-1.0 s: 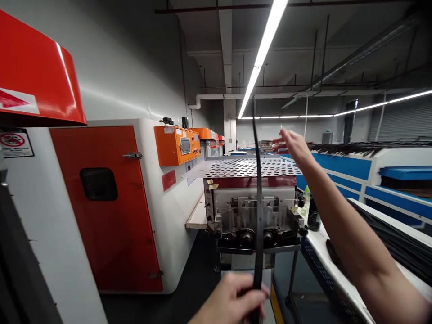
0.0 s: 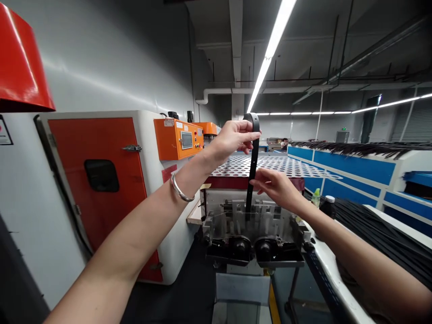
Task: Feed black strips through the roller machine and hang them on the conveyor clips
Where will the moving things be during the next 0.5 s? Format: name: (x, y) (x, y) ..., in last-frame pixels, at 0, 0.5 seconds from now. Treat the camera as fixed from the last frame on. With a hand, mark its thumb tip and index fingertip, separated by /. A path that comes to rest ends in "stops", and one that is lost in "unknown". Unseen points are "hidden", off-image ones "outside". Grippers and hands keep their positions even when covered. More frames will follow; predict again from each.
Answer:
long black strip: (254, 157) (249, 174)
left hand: (264, 135)/(262, 137) (257, 164)/(257, 164)
right hand: (251, 180)/(260, 185) (245, 191)/(254, 196)

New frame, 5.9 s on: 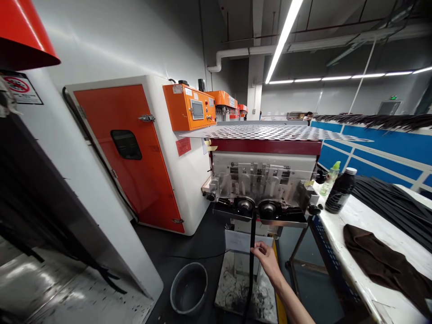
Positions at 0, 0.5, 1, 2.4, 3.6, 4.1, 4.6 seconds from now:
long black strip: (252, 261) (186, 287) hidden hidden hidden hidden hidden
right hand: (251, 247)/(254, 250) (178, 318)/(188, 304) unknown

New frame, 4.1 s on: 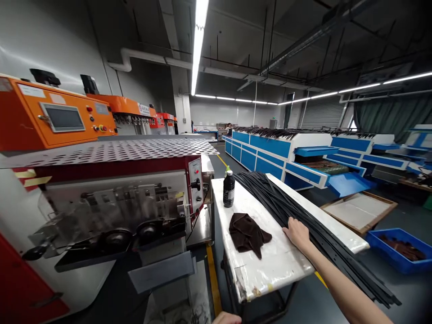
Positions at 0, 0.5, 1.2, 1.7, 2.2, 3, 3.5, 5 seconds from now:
long black strip: hidden (271, 235) (239, 259) (172, 237) (94, 211) (64, 136) (71, 166) (157, 192)
right hand: (286, 229)/(288, 227) (264, 228)/(270, 238) (239, 221)/(238, 223) unknown

